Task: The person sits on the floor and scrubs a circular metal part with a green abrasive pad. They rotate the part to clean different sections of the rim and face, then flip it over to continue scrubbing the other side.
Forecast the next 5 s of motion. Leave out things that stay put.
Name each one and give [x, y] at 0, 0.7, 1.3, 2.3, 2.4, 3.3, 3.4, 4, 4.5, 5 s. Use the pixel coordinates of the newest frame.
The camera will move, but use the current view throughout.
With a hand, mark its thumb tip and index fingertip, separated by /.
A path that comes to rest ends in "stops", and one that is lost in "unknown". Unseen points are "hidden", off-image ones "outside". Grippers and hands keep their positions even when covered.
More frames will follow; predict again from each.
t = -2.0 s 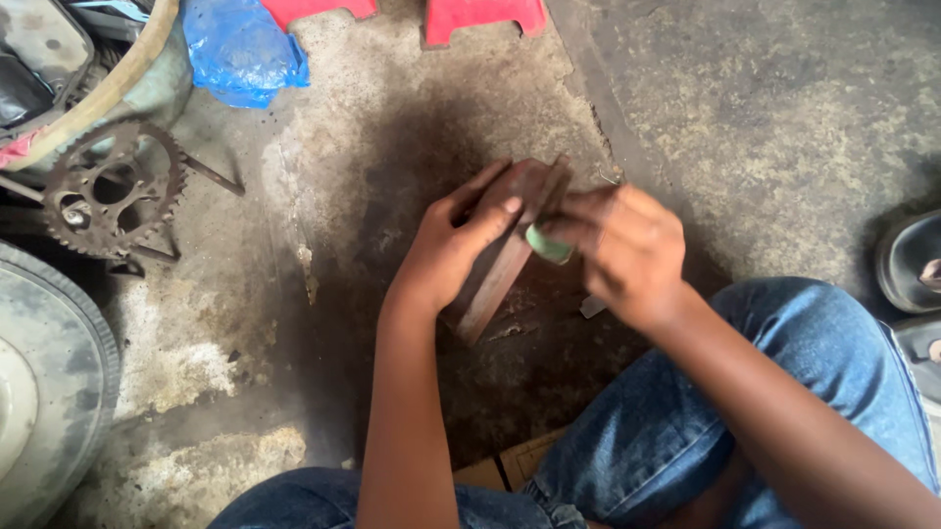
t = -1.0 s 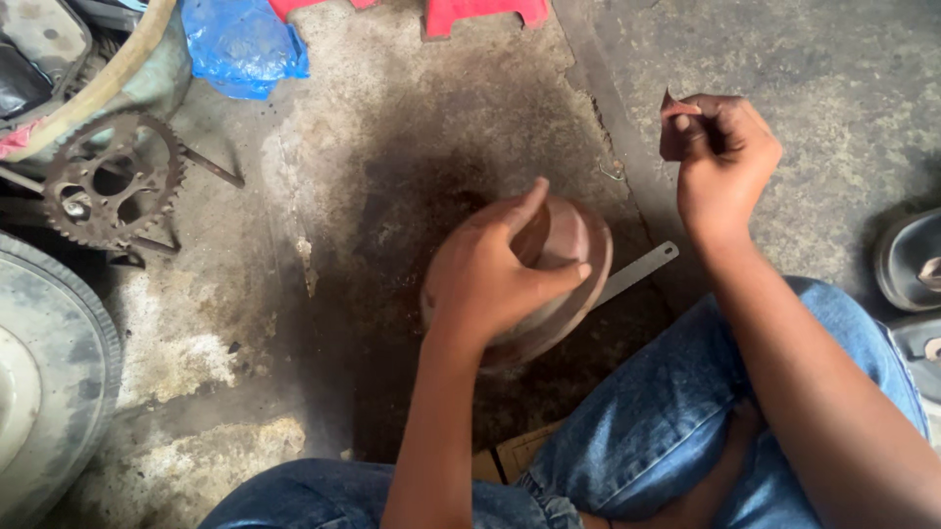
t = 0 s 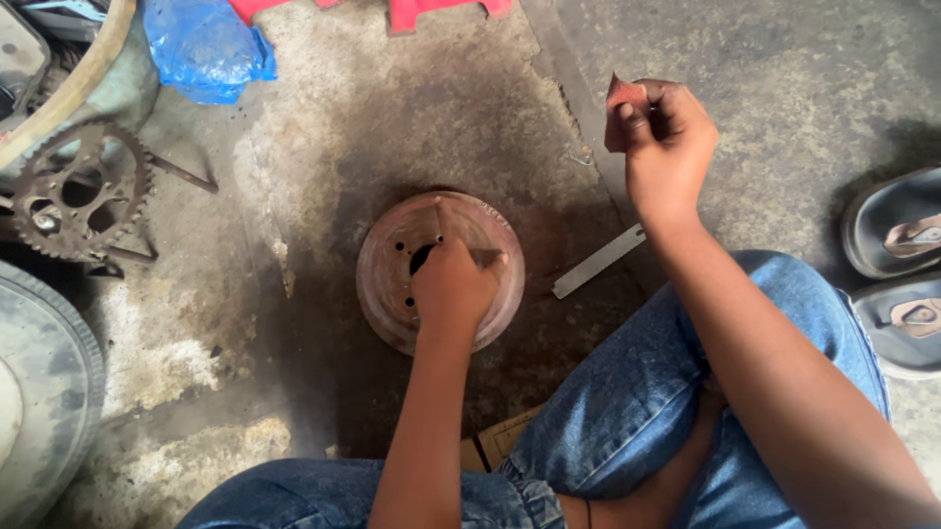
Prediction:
rusty metal brake drum: [440, 273] [427, 287] [441, 279] [459, 291] [461, 304] [453, 259] [450, 257] [451, 254] [452, 274] [466, 239]
green abrasive pad: [622, 110] [614, 113] [473, 224] [472, 202] [494, 211] [480, 209] [479, 204] [425, 266] [471, 241] [530, 184]
left hand: [503, 260]/[434, 200] [410, 193]/[419, 214] [447, 203]/[460, 199] [435, 308]/[420, 209] [434, 310]/[425, 208] [426, 292]/[413, 208] [421, 292]/[411, 213] [424, 290]/[419, 210] [437, 288]/[426, 227] [430, 279]/[423, 203]
right hand: [627, 106]/[625, 101] [619, 111]/[616, 104] [500, 231]/[477, 219] [511, 227]/[488, 213] [524, 238]/[500, 222] [517, 241]/[487, 209] [501, 235]/[478, 205] [499, 280]/[455, 259] [517, 257]/[485, 235] [570, 206]/[533, 179]

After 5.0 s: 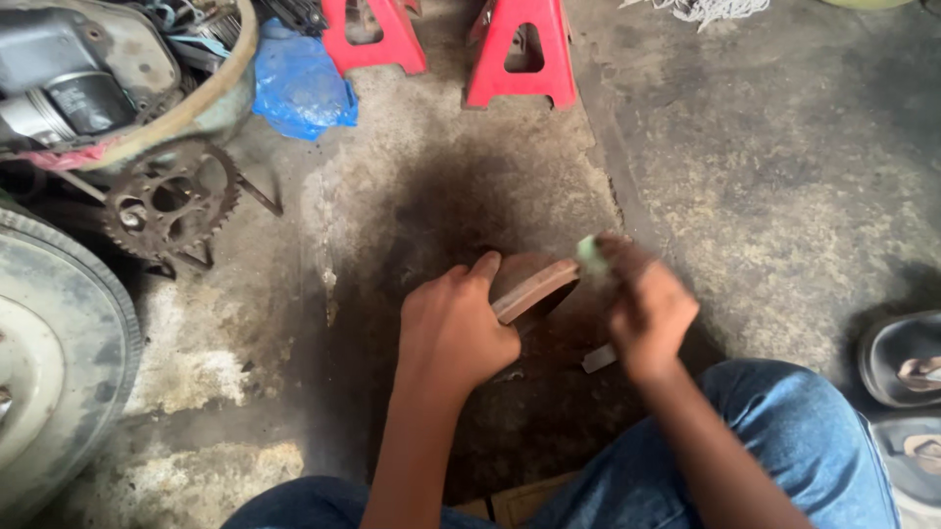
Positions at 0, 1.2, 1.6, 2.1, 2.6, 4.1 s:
green abrasive pad: [591, 254] [532, 262] [536, 256] [570, 241] [542, 276] [538, 268]
left hand: [490, 326]/[490, 255] [500, 315]/[493, 260] [502, 315]/[492, 264] [503, 313]/[495, 254] [504, 330]/[504, 252] [528, 329]/[512, 279]
right hand: [623, 279]/[596, 251] [572, 289]/[553, 266] [576, 288]/[554, 261] [596, 273]/[569, 243] [601, 299]/[572, 274] [579, 295]/[559, 280]

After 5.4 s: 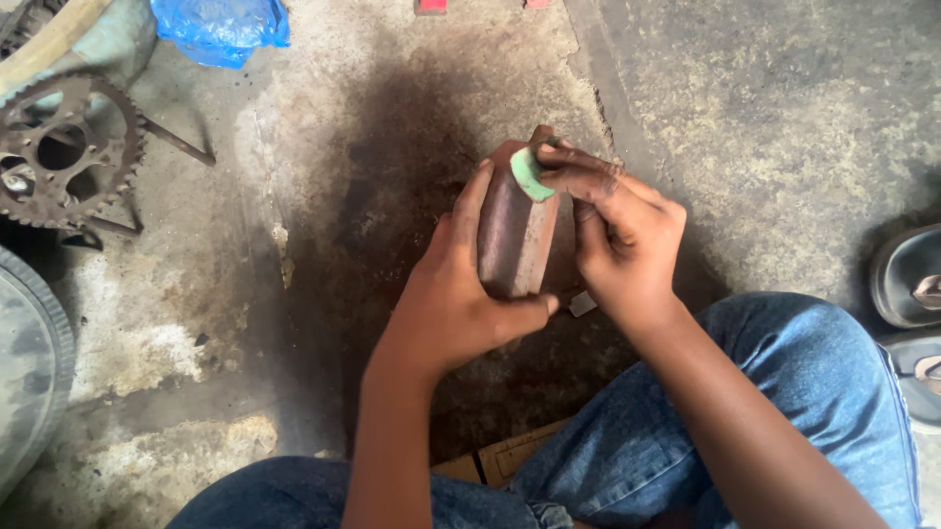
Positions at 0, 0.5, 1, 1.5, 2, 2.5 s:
rusty metal brake drum: [516, 235] [505, 253] [506, 257] [531, 253] [540, 253] [523, 262]
green abrasive pad: [531, 172] [552, 171] [530, 209] [583, 194] [587, 187] [522, 254]
left hand: [549, 314]/[482, 156] [541, 286]/[498, 176] [541, 294]/[501, 179] [549, 309]/[532, 192] [551, 312]/[540, 199] [538, 305]/[525, 195]
right hand: [583, 191]/[552, 176] [598, 196]/[574, 183] [591, 225]/[561, 210] [618, 196]/[595, 186] [619, 214]/[598, 196] [595, 258]/[567, 238]

